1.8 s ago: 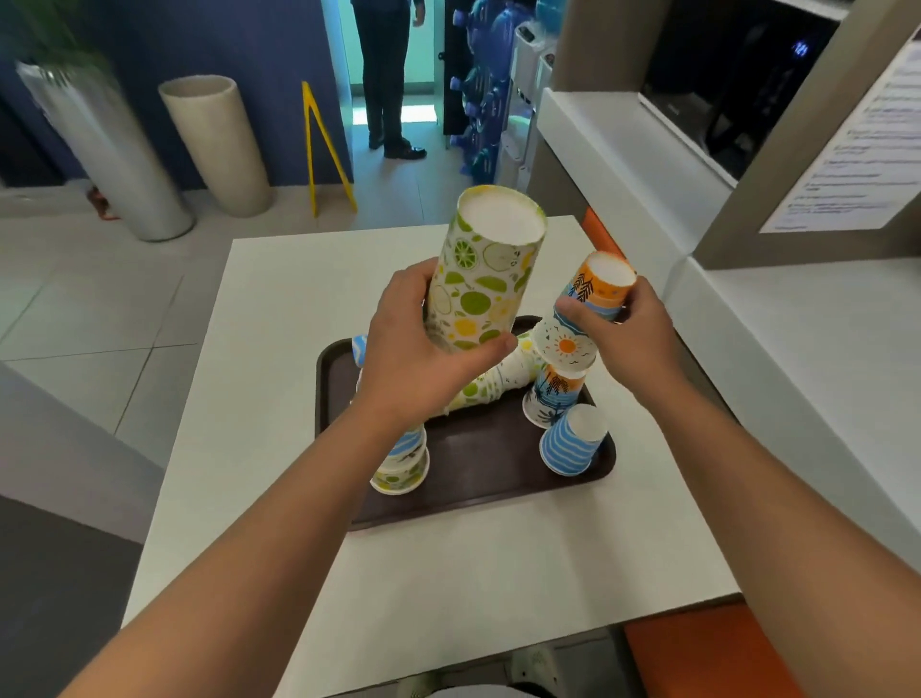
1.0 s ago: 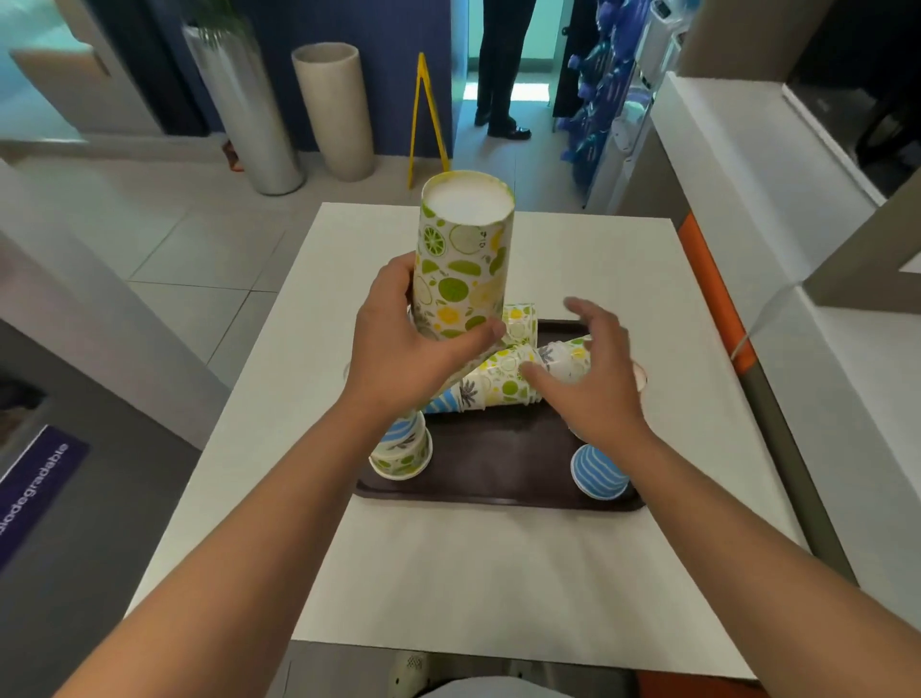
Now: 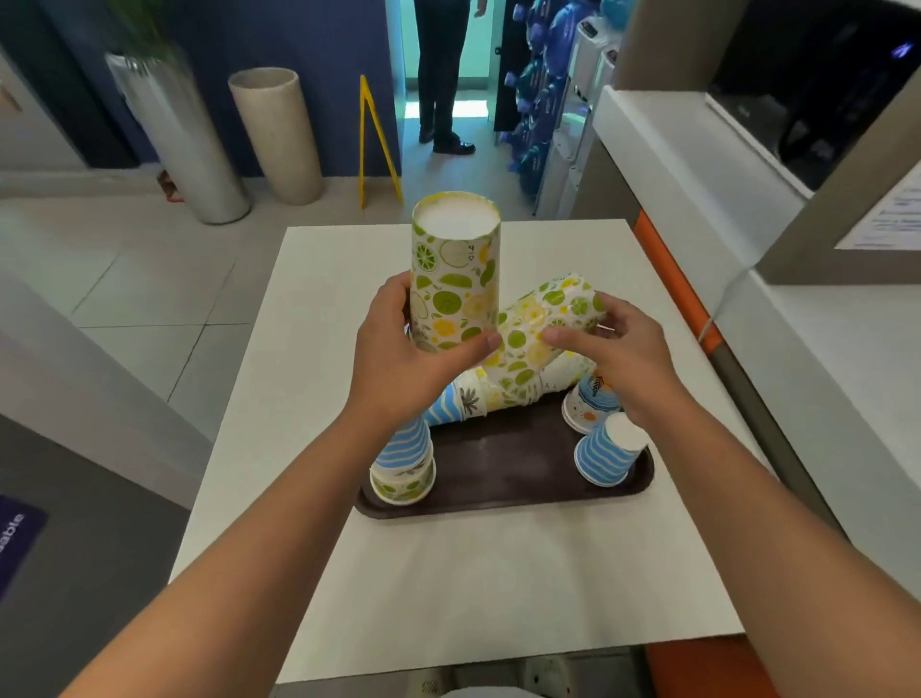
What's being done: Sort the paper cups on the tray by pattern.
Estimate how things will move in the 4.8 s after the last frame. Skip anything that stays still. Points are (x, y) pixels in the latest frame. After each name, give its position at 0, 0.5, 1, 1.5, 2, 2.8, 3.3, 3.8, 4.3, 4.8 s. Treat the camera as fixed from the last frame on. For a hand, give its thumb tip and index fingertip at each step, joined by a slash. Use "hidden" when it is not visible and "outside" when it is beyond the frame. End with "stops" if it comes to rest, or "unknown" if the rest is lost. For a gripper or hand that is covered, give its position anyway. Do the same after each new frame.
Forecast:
citrus-pattern paper cup: (455, 273) (570, 310) (613, 350) (640, 358) (683, 317) (614, 312) (587, 349) hidden hidden hidden
citrus-pattern paper cup: (544, 325) (704, 301) (680, 260) (671, 284) (726, 242) (646, 250) (595, 302) (587, 323) stops
left hand: (499, 335)/(440, 281) (603, 363)/(552, 308) (654, 385)/(576, 312) (684, 379)/(592, 295) (592, 343)/(561, 304) (589, 367)/(562, 333) (571, 368)/(544, 332) (570, 369)/(543, 330) (575, 348)/(549, 310) (471, 376)/(424, 318)
right hand: (540, 329)/(575, 293) (703, 304)/(768, 254) (679, 260)/(703, 223) (653, 292)/(660, 270) (704, 246)/(713, 237) (625, 255)/(642, 244) (579, 321)/(593, 290) (580, 349)/(589, 310) (611, 315)/(615, 287) (493, 412)/(486, 371)

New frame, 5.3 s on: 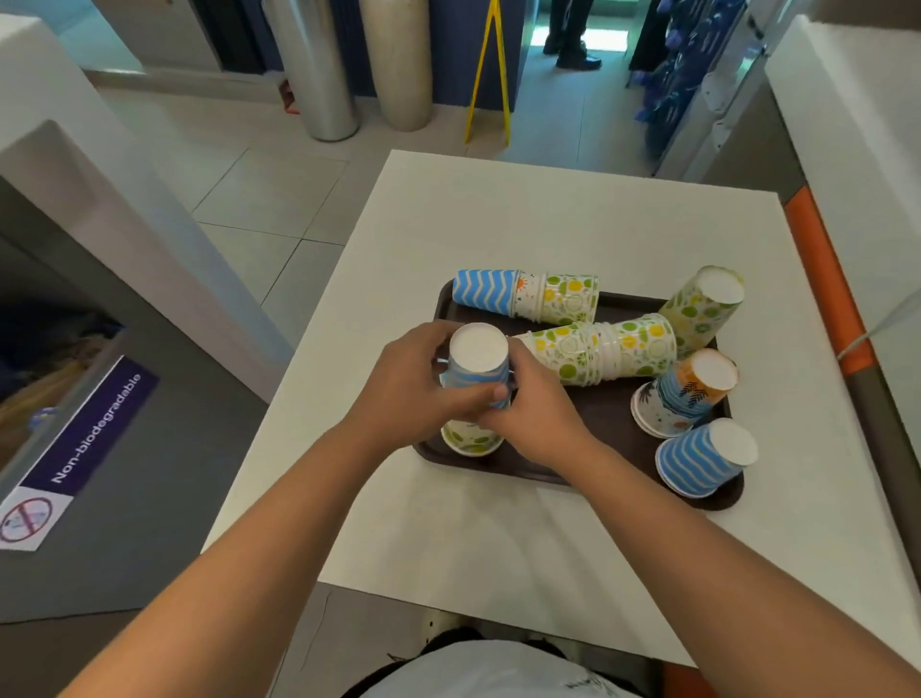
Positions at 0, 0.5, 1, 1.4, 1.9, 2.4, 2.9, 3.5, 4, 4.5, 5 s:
blue wavy paper cup: (476, 366) (543, 345) (574, 314) (732, 302) (774, 415) (710, 453) (701, 459) stops
beach-pattern paper cup: hidden (514, 398) (514, 398) (514, 398) (514, 398) (514, 398) (737, 310) (783, 330) (749, 377) (818, 353) (818, 353)
beach-pattern paper cup: hidden hidden hidden hidden hidden hidden (712, 403) (712, 403) (712, 403) (712, 403) (678, 351)
citrus-pattern paper cup: (472, 436) (472, 436) (472, 436) (472, 436) (472, 436) (472, 436) (472, 436) (472, 436) (472, 436) (472, 436) (618, 432)
left hand: (503, 392)/(479, 335) (523, 415)/(495, 336) (547, 435)/(525, 366) (568, 407)/(543, 354) (616, 415)/(585, 354) (663, 418)/(634, 357) (696, 383)/(710, 325) (686, 429)/(667, 357) (680, 402)/(654, 337) (668, 417)/(634, 333) (623, 457)/(595, 389)
right hand: (453, 410)/(474, 343) (513, 364)/(533, 330) (543, 334)/(564, 303) (681, 316)/(721, 285) (727, 418)/(794, 392) (675, 477)/(744, 424) (662, 344)/(696, 296) (700, 362)/(740, 324) (699, 367)/(710, 330) (711, 354)/(717, 303) (626, 366)/(637, 340)

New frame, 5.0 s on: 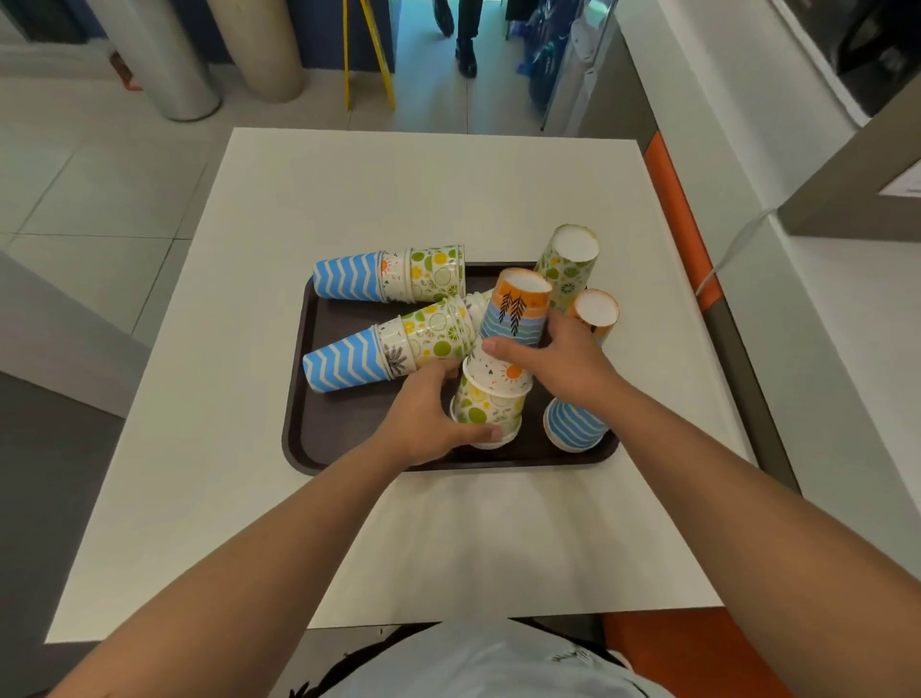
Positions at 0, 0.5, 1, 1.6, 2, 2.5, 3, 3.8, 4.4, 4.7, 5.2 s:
beach-pattern paper cup: (509, 328) (536, 317) (667, 237) (583, 342) (586, 338) (589, 329) (584, 326) stops
citrus-pattern paper cup: (486, 412) (503, 404) (500, 359) (509, 303) (562, 181) (575, 257) (574, 262) (562, 267) stops
blue wavy paper cup: hidden (490, 413) (490, 413) (490, 413) (490, 413) (490, 413) (490, 413) (488, 394) (559, 347) (591, 409) (586, 410)
left hand: (500, 433)/(470, 367) (521, 428)/(495, 366) (510, 414)/(476, 353) (527, 363)/(486, 305) (582, 243)/(537, 187) (599, 280)/(560, 223) (597, 265)/(567, 222) (508, 409)/(487, 356) (570, 341)/(543, 296) (619, 426)/(598, 360) (585, 430)/(572, 377)
right hand: (485, 343)/(498, 313) (507, 327)/(521, 299) (623, 247)/(655, 220) (561, 360)/(597, 310) (577, 340)/(597, 298) (579, 334)/(600, 294) (575, 326)/(598, 290) (562, 420)/(593, 377) (577, 442)/(619, 374) (653, 407)/(661, 365) (587, 403)/(604, 364)

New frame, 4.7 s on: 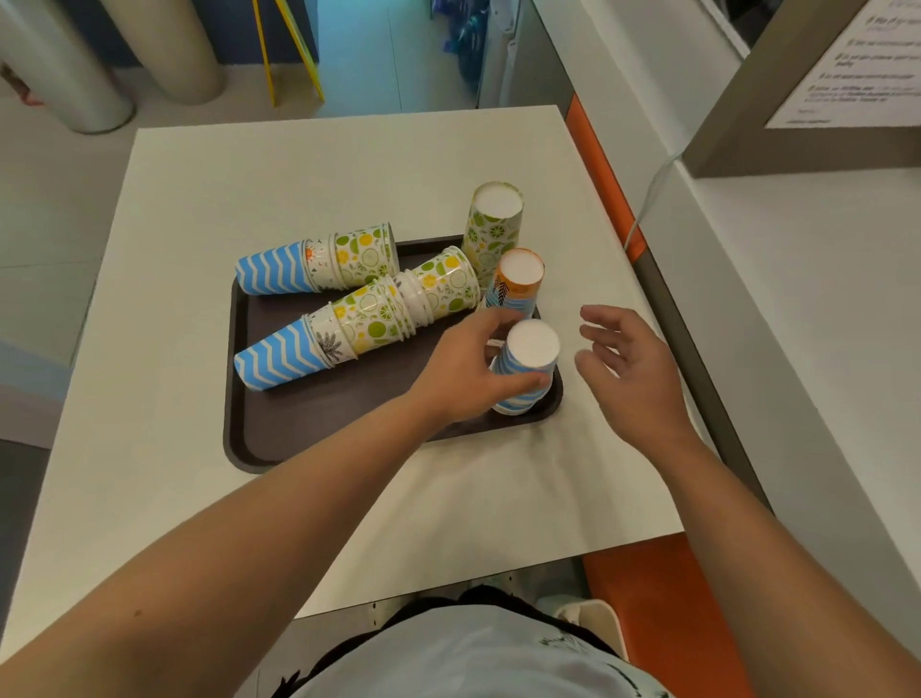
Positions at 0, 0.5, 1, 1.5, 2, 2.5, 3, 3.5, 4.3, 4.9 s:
blue wavy paper cup: (278, 355) (278, 355) (297, 346) (303, 349) (252, 229) (305, 216) (296, 214) (286, 103) (372, 92) (537, 312)
beach-pattern paper cup: (328, 337) (328, 337) (330, 333) (347, 332) (306, 277) (309, 290) (295, 296) (292, 243) (247, 177) (307, 232)
nested citrus-pattern paper cups: (376, 315) (376, 315) (374, 314) (385, 307) (322, 294) (281, 310) (309, 330) stops
citrus-pattern paper cup: (449, 281) (449, 281) (440, 288) (453, 298) (416, 335) (391, 370) stops
left hand: (548, 377)/(524, 318) (521, 388)/(506, 339) (350, 350)/(316, 305) (289, 373)/(277, 321) (208, 219)/(141, 162) (324, 234)/(282, 156) (303, 243)/(267, 159) (331, 273)/(294, 191) (322, 204)/(282, 148) (375, 250)/(335, 203)
right hand: (577, 354)/(580, 313) (519, 361)/(533, 321) (440, 310)/(426, 259) (441, 306)/(419, 268) (370, 348)/(377, 294) (357, 380)/(394, 299) (276, 266)/(307, 182) (280, 131)/(306, 96) (380, 122)/(412, 86) (516, 329)/(563, 296)

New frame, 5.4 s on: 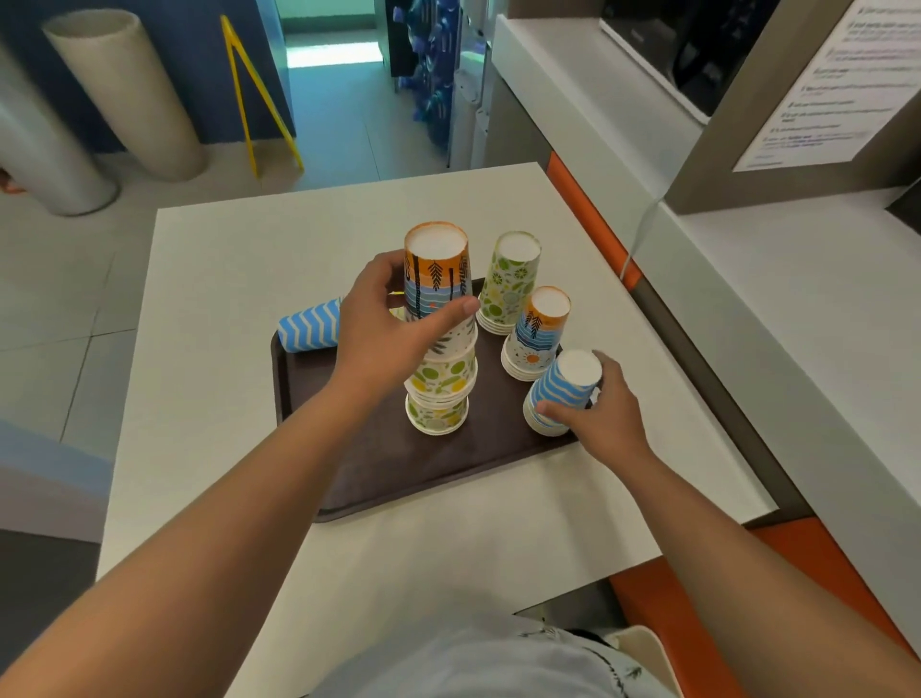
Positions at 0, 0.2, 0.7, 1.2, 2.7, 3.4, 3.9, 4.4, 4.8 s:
beach-pattern paper cup: (439, 288) (437, 286) (426, 281) (445, 269) (534, 329) stops
nested citrus-pattern paper cups: (440, 376) (440, 376) (440, 376) (439, 363) (434, 291) (450, 238) (520, 184) (531, 198) (511, 244)
blue wavy paper cup: hidden hidden hidden hidden hidden (427, 350) (417, 330) (423, 327) (434, 314)
left hand: (472, 300)/(425, 263) (472, 300)/(426, 262) (449, 301)/(421, 267) (469, 366)/(433, 318) (460, 341)/(432, 294) (460, 370)/(418, 319) (453, 351)/(414, 301) (455, 352)/(421, 300) (468, 338)/(435, 291)
right hand: (538, 405)/(585, 355) (518, 335)/(576, 276) (424, 358)/(435, 269) (435, 311)/(450, 263) (401, 313)/(431, 282) (435, 224)/(445, 224) (498, 163)/(514, 165) (500, 189)/(533, 186) (483, 251)/(517, 234)

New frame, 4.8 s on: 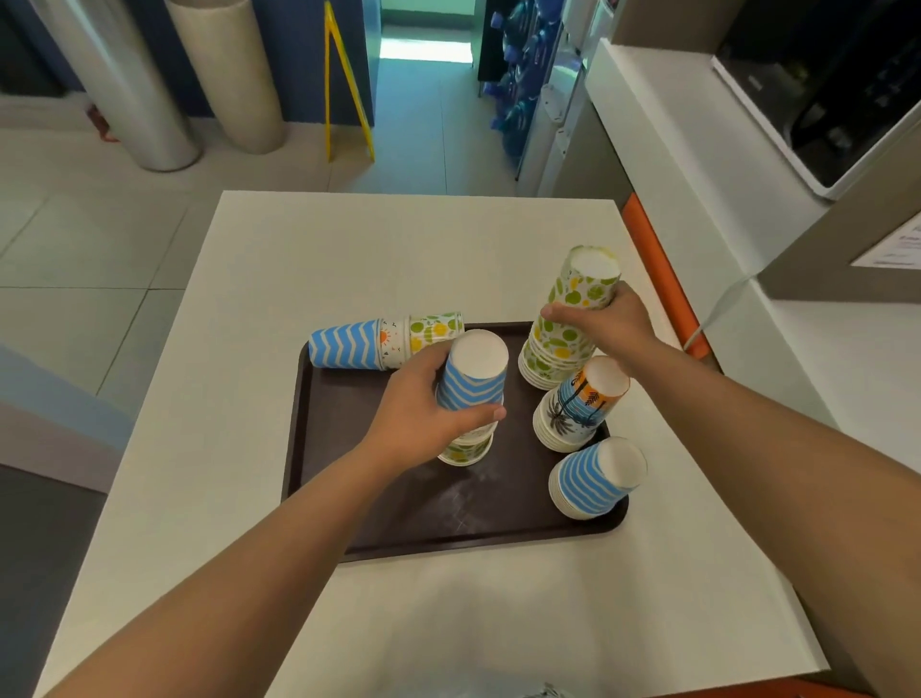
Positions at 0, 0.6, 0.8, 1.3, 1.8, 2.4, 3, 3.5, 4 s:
nested citrus-pattern paper cups: (573, 307) (558, 324) (559, 323) (578, 330) stops
blue wavy paper cup: (472, 377) (477, 375) (479, 372) (475, 375) (493, 361) (577, 328) (635, 450) (604, 478) (604, 478)
beach-pattern paper cup: (431, 509) (431, 509) (431, 509) (431, 509) (431, 509) (516, 438) (559, 425) (536, 415) (514, 374)
citrus-pattern paper cup: (465, 450) (465, 450) (465, 450) (465, 450) (466, 461) (466, 472) (484, 465) (472, 455) (471, 432)
left hand: (504, 410)/(478, 347) (508, 407)/(482, 344) (508, 405)/(481, 343) (499, 431)/(459, 351) (483, 483)/(441, 410) (488, 494)/(468, 430) (516, 485)/(488, 433) (506, 469)/(472, 424) (500, 440)/(471, 408)
right hand: (539, 309)/(580, 290) (535, 314)/(574, 290) (533, 315)/(580, 281) (490, 356)/(513, 299) (476, 372)/(483, 350) (560, 329)/(566, 316) (606, 469)/(642, 442) (600, 423)/(641, 376) (543, 320)/(586, 276)

